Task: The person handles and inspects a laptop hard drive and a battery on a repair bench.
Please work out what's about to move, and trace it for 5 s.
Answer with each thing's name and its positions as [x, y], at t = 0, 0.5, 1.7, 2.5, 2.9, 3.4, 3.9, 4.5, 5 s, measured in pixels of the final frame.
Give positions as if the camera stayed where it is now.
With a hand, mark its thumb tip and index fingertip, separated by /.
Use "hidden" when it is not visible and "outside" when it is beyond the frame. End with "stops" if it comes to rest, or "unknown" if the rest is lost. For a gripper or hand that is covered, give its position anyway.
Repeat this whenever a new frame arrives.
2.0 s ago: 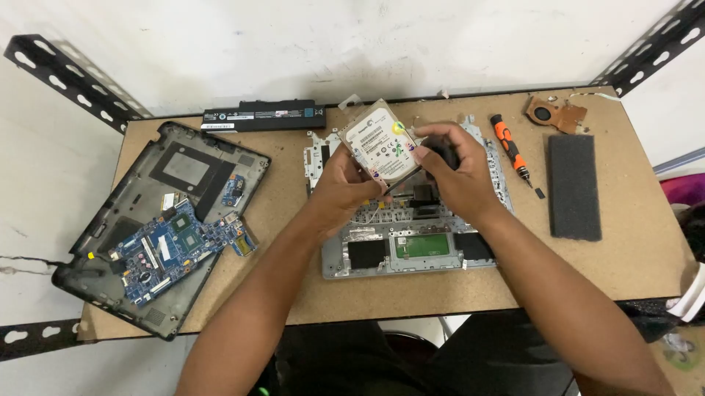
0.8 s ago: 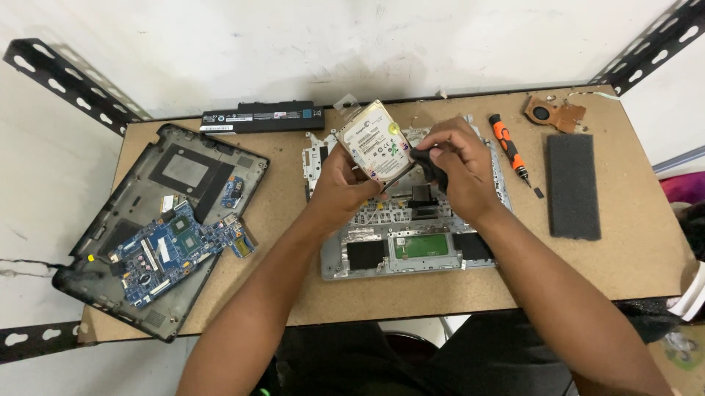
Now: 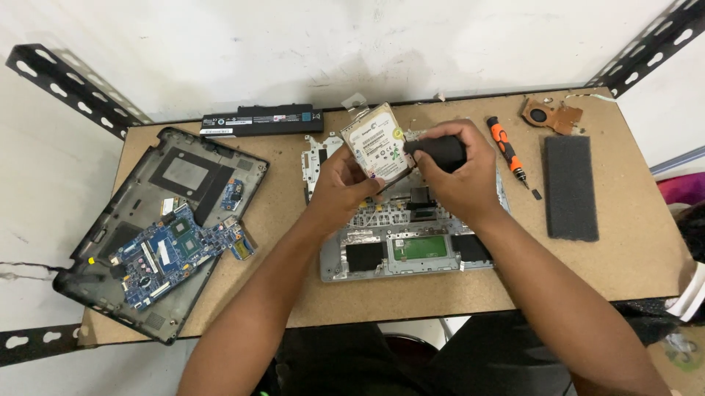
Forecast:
laptop hard drive in metal caddy: [378, 147] [369, 154] [365, 150] [370, 149] [370, 151] [350, 141] [359, 145] [356, 144] [371, 152]
small folded black sponge: [439, 152] [454, 151] [432, 162] [428, 164] [434, 158] [428, 162] [419, 165] [410, 171] [414, 163]
left hand: [382, 183]/[377, 152] [375, 158]/[374, 142] [368, 155]/[365, 132] [386, 169]/[375, 146] [382, 167]/[372, 149] [365, 157]/[353, 142] [373, 164]/[362, 142] [366, 154]/[360, 139] [383, 159]/[380, 147]
right hand: [420, 152]/[428, 138] [442, 154]/[440, 143] [423, 167]/[414, 161] [412, 163]/[414, 156] [414, 154]/[421, 144] [415, 168]/[407, 149] [407, 171]/[414, 155] [405, 177]/[403, 172] [411, 162]/[410, 157]

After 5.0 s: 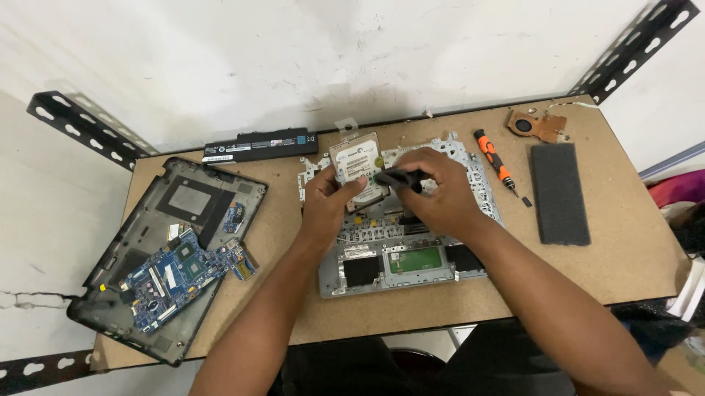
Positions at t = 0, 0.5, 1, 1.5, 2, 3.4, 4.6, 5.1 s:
laptop hard drive in metal caddy: [359, 172] [364, 174] [367, 172] [376, 168] [379, 175] [368, 150] [372, 162] [371, 165]
small folded black sponge: [399, 179] [408, 168] [404, 173] [420, 165] [420, 167] [426, 177] [420, 183] [420, 184]
left hand: [370, 177]/[367, 166] [375, 178]/[371, 182] [369, 179]/[372, 163] [363, 184]/[373, 157] [364, 186]/[376, 164] [383, 188]/[381, 174] [379, 196]/[377, 195] [383, 194]/[379, 194]
right hand: [396, 179]/[395, 174] [402, 170]/[402, 165] [398, 169]/[397, 164] [420, 160]/[404, 146] [412, 152]/[396, 161] [396, 171]/[387, 170] [386, 180]/[384, 175] [386, 179]/[385, 173]

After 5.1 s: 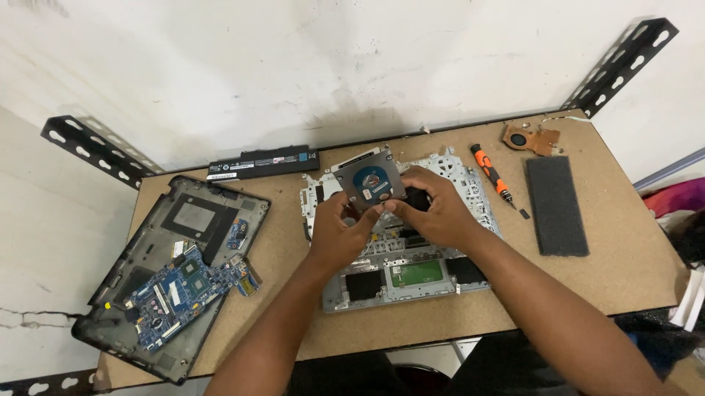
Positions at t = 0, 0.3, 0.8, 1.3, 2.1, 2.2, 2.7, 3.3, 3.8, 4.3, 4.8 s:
laptop hard drive in metal caddy: [369, 181] [372, 183] [369, 177] [362, 169] [368, 187] [371, 185] [377, 197] [374, 182] [378, 184] stops
left hand: [381, 209]/[377, 209] [381, 205]/[375, 201] [377, 205]/[374, 199] [377, 204]/[375, 197] [370, 200]/[372, 194] [374, 200]/[371, 192] [378, 208]/[372, 208] [383, 214]/[375, 212] [392, 228]/[378, 198] [387, 230]/[377, 200] [382, 218]/[375, 201]
right hand: [384, 195]/[382, 190] [382, 192]/[386, 190] [384, 191]/[385, 191] [387, 191]/[387, 185] [381, 197]/[391, 187] [380, 197]/[389, 189] [384, 202]/[389, 203] [386, 206]/[396, 205] [389, 207]/[405, 208] [395, 202]/[411, 215] [397, 199]/[407, 216]

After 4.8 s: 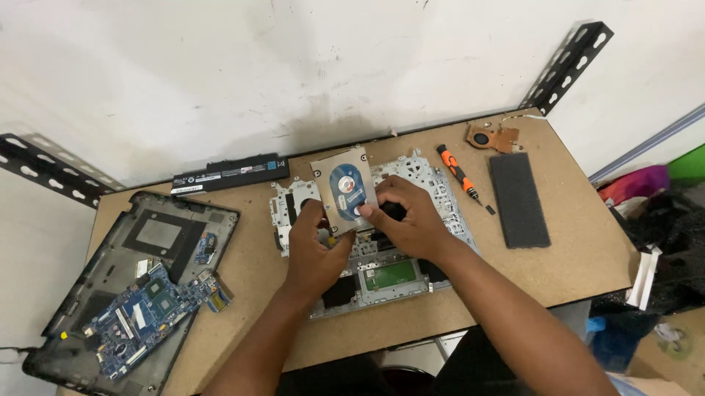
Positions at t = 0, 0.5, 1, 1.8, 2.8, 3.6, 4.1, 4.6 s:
laptop hard drive in metal caddy: [345, 190] [344, 187] [345, 185] [330, 191] [348, 196] [343, 191] stops
small folded black sponge: [392, 210] [391, 209] [391, 208] [396, 190] [376, 192] [414, 167] [379, 201] [403, 188]
left hand: [351, 221]/[343, 205] [352, 225]/[348, 201] [354, 227]/[351, 200] [344, 217]/[338, 204] [340, 220]/[342, 207] [338, 219]/[336, 197] [336, 209]/[337, 192] [340, 213]/[341, 200]
right hand: [364, 201]/[376, 218] [361, 200]/[379, 214] [361, 197]/[375, 214] [381, 187]/[376, 179] [381, 190]/[375, 189] [411, 166]/[425, 141] [373, 209]/[379, 181] [388, 188]/[408, 179]

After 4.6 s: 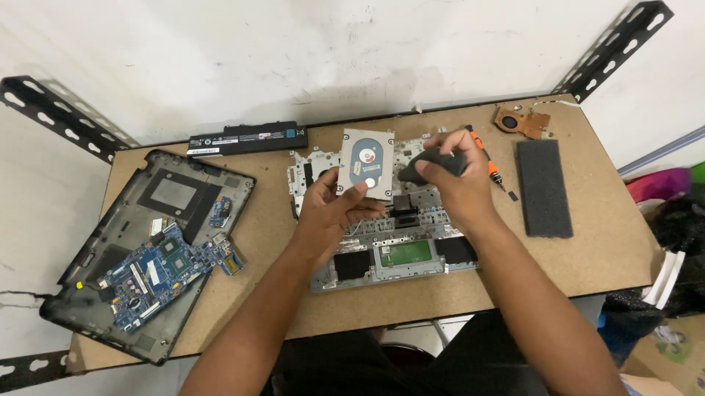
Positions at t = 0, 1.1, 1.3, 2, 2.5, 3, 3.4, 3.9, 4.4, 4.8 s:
laptop hard drive in metal caddy: [366, 165] [386, 172] [389, 172] [359, 162] [372, 176] [389, 164] [379, 175] [368, 191] [373, 193] [371, 187]
small folded black sponge: [432, 166] [427, 182] [431, 181] [413, 180] [421, 188] [434, 181] [418, 192] [414, 197] [413, 197] [407, 195]
left hand: [364, 187]/[365, 174] [386, 206]/[380, 172] [383, 202]/[380, 176] [345, 179]/[354, 167] [358, 184]/[360, 166] [364, 182]/[354, 170] [372, 188]/[371, 177] [366, 190]/[363, 180] [373, 192]/[369, 162] [370, 185]/[364, 157]
right hand: [416, 165]/[438, 157] [404, 173]/[422, 168] [405, 172]/[428, 167] [414, 174]/[430, 168] [403, 179]/[387, 170] [410, 169]/[412, 171] [397, 172]/[402, 164] [392, 171]/[386, 170] [405, 164]/[389, 159] [397, 194]/[388, 157]

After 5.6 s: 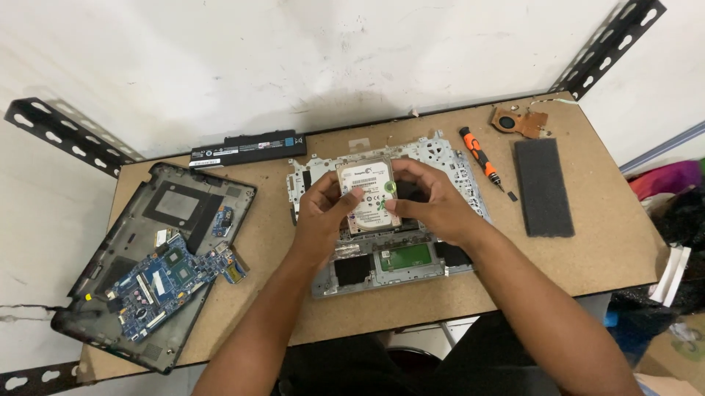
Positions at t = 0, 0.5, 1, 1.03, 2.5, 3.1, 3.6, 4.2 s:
laptop hard drive in metal caddy: [369, 196] [375, 186] [369, 197] [369, 198] [356, 189] [362, 193] [357, 193] [354, 193]
small folded black sponge: [410, 195] [416, 186] [410, 191] [410, 192] [411, 176] [401, 196] [415, 178] [416, 184]
left hand: [364, 190]/[363, 170] [323, 175]/[332, 175] [342, 186]/[335, 177] [339, 183]/[334, 176] [356, 194]/[354, 187] [358, 197]/[360, 187] [358, 199]/[362, 186] [358, 199]/[363, 193]
right hand: [384, 202]/[379, 169] [389, 201]/[386, 164] [382, 209]/[377, 175] [383, 209]/[378, 175] [396, 186]/[402, 154] [389, 204]/[389, 185] [402, 180]/[408, 164] [402, 188]/[406, 173]

